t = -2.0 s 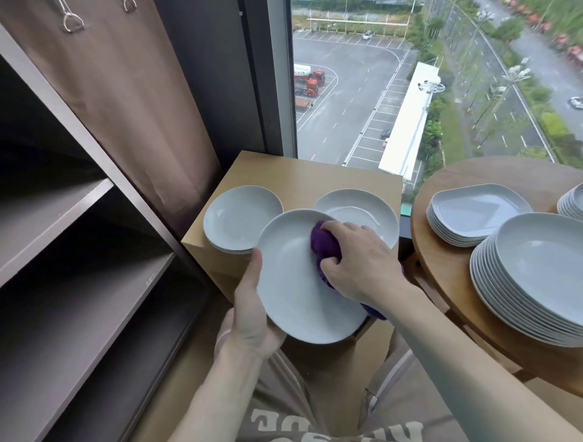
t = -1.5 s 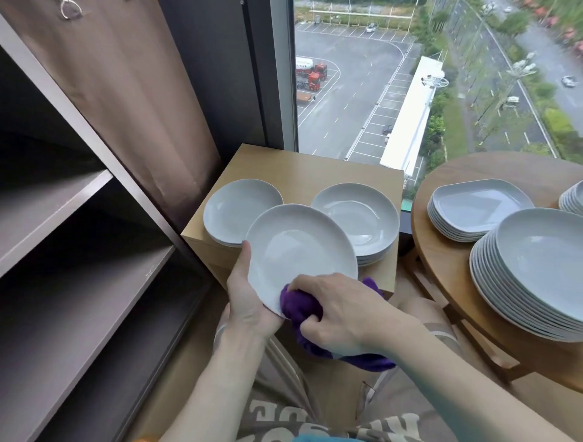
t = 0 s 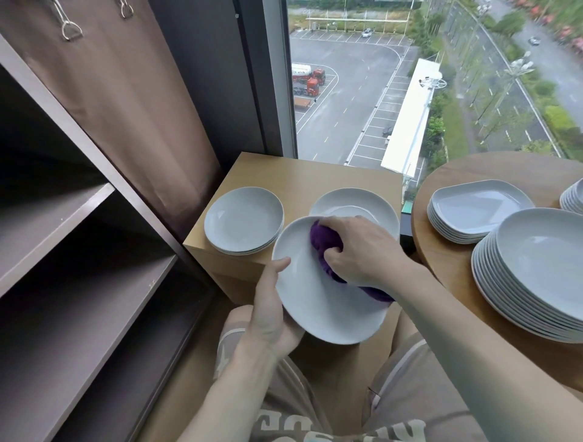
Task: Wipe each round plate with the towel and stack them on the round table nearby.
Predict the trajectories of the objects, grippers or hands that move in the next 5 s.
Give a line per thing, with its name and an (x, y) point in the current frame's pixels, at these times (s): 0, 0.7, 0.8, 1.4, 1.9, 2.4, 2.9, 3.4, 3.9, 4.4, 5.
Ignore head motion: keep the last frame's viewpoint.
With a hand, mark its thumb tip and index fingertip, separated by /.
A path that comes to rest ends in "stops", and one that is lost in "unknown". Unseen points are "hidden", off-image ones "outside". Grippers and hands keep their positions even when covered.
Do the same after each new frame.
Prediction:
purple towel: (330, 248) (339, 286) (343, 277) (332, 267) (340, 270) (369, 271) (390, 286) (395, 294) (404, 287) (335, 287) (304, 295)
round white plate: (330, 281) (273, 245) (259, 235) (237, 224) (244, 216) stops
round white plate: (357, 210) (357, 210) (357, 210) (357, 210) (357, 210) (357, 210) (359, 221) (364, 223) (352, 243) (330, 281) (315, 268)
left hand: (291, 259)/(317, 250) (238, 239)/(255, 224) (229, 245)/(243, 228) (217, 242)/(224, 245) (226, 230)/(217, 241) (325, 245)/(326, 265) (327, 245)/(328, 252) (331, 245)/(333, 252) (311, 247)/(318, 239) (293, 270)/(313, 256) (266, 252)/(308, 261)
right hand: (337, 248)/(319, 235) (340, 284)/(323, 268) (342, 277)/(328, 250) (336, 264)/(323, 233) (342, 266)/(331, 235) (372, 264)/(363, 234) (391, 279)/(384, 249) (396, 286)/(389, 255) (408, 272)/(396, 243) (335, 279)/(316, 254) (291, 314)/(275, 278)

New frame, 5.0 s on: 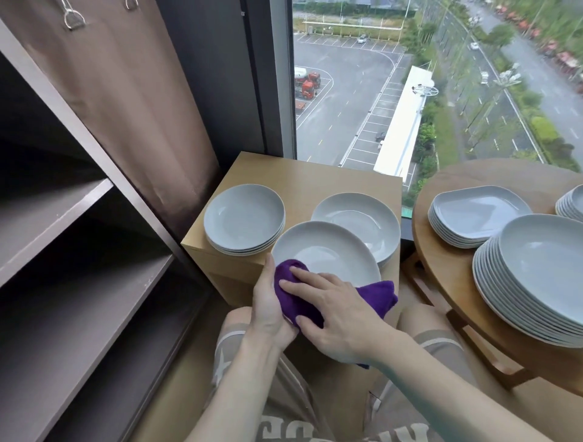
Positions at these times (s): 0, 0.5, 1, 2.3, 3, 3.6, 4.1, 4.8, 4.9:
purple towel: (310, 296) (363, 299) (313, 304) (377, 311) (337, 331) (362, 290) (335, 282) (358, 286) (365, 287)
round white plate: (325, 269) (320, 275) (321, 267) (311, 263) (313, 265) (254, 214) (236, 218) (242, 215) (242, 215)
left hand: (271, 253)/(313, 262) (271, 251)/(303, 247) (262, 243)/(309, 250) (263, 237)/(296, 233) (267, 233)/(299, 242) (241, 234)/(250, 227) (218, 247)/(216, 236) (286, 269)/(291, 276) (318, 269)/(323, 282)
right hand: (297, 315)/(280, 279) (349, 280)/(338, 254) (301, 318)/(285, 275) (355, 293)/(337, 269) (320, 323)/(299, 290) (351, 283)/(349, 250) (328, 276)/(327, 244) (351, 277)/(353, 245) (358, 278)/(360, 246)

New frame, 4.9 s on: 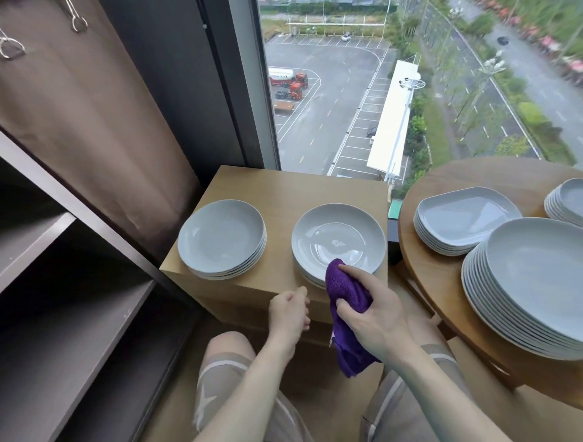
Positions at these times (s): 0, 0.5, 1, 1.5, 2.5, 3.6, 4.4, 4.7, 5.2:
purple towel: (348, 313) (373, 323) (376, 326) (361, 339) (284, 307) (284, 299) (322, 318) (279, 312) (330, 358)
round white plate: (338, 242) (343, 244) (332, 265) (282, 297) (285, 312) (272, 308) (262, 308) (281, 315) (255, 299)
left hand: (301, 291)/(307, 305) (320, 276)/(327, 284) (305, 283)/(301, 291) (253, 321)/(267, 283) (225, 280)/(273, 273) (222, 280)/(260, 269) (212, 281)/(253, 269) (225, 282)/(262, 271) (202, 276)/(244, 263)
right hand: (340, 303)/(340, 267) (364, 307)/(368, 271) (364, 307)/(369, 273) (350, 315)/(350, 279) (263, 307)/(266, 259) (260, 284)/(269, 253) (297, 291)/(293, 261) (249, 302)/(236, 272) (298, 336)/(280, 320)

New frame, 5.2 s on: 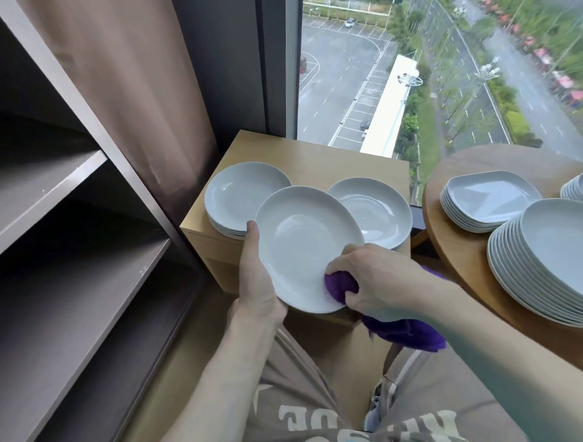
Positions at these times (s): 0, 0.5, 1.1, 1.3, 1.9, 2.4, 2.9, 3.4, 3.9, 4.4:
purple towel: (378, 310) (332, 242) (374, 326) (377, 296) (375, 283) (367, 278) (380, 280) (393, 277) (415, 285) (426, 285)
round white plate: (308, 249) (347, 279) (317, 257) (315, 264) (270, 212) (246, 202) (247, 193) stops
left hand: (253, 223)/(291, 216) (286, 230)/(329, 233) (283, 230)/(303, 227) (278, 239)/(300, 235) (254, 234)/(274, 232) (231, 232)/(238, 228) (238, 212)/(224, 223) (329, 240)/(327, 259) (343, 239)/(346, 252) (349, 231)/(349, 241)
right hand: (345, 288)/(325, 274) (325, 245)/(312, 213) (351, 303)/(329, 279) (366, 278)/(352, 250) (365, 260)/(369, 232) (356, 256)/(359, 227) (373, 260)/(375, 233) (386, 255)/(390, 230) (409, 261)/(414, 234) (420, 261)/(426, 233)

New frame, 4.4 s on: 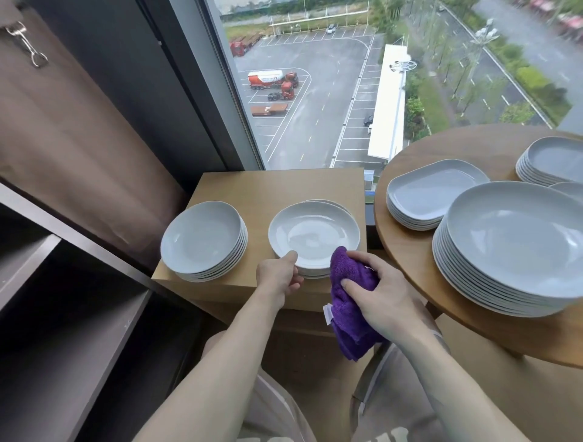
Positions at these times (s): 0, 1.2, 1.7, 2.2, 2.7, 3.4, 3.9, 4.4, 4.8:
purple towel: (353, 303) (275, 298) (277, 297) (267, 305) (283, 279) (262, 300) (249, 292) (282, 318) (273, 294)
round white plate: (313, 235) (266, 287) (262, 280) (268, 283) (272, 283) (239, 283) (259, 289) (233, 281) (256, 292)
left hand: (292, 256)/(294, 266) (233, 281)/(256, 274) (245, 280)/(256, 269) (254, 291)/(258, 280) (253, 283)/(265, 276) (179, 274)/(222, 265) (195, 269)/(237, 262) (173, 266)/(206, 259) (200, 271)/(234, 267)
right hand: (343, 279)/(347, 250) (251, 275)/(245, 256) (260, 265)/(256, 247) (261, 275)/(242, 265) (286, 244)/(272, 232) (257, 312)/(240, 291) (225, 282)/(224, 266) (259, 298)/(262, 292) (251, 274)/(251, 266)

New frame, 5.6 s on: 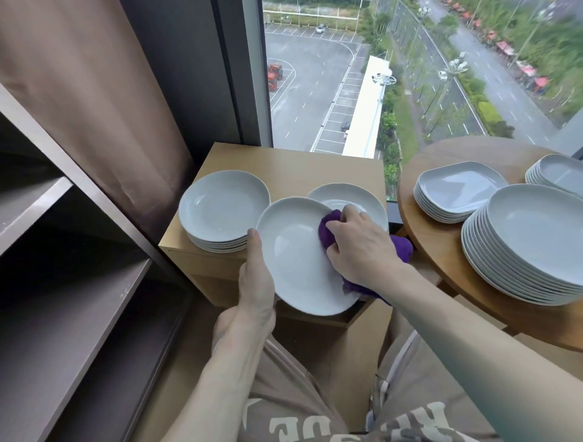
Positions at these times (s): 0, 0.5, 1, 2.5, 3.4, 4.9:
purple towel: (351, 253) (309, 271) (359, 258) (354, 268) (342, 256) (381, 272)
round white plate: (308, 256) (294, 247) (302, 254) (258, 230) (227, 214) (229, 202)
left hand: (255, 228)/(284, 231) (228, 229)/(270, 232) (249, 224)/(277, 230) (226, 246)/(232, 225) (217, 244)/(227, 254) (316, 242)/(318, 255)
right hand: (332, 237)/(336, 236) (283, 295)/(274, 295) (337, 245)/(337, 239) (353, 241)/(345, 219) (337, 231)/(333, 209) (377, 247)/(375, 226)

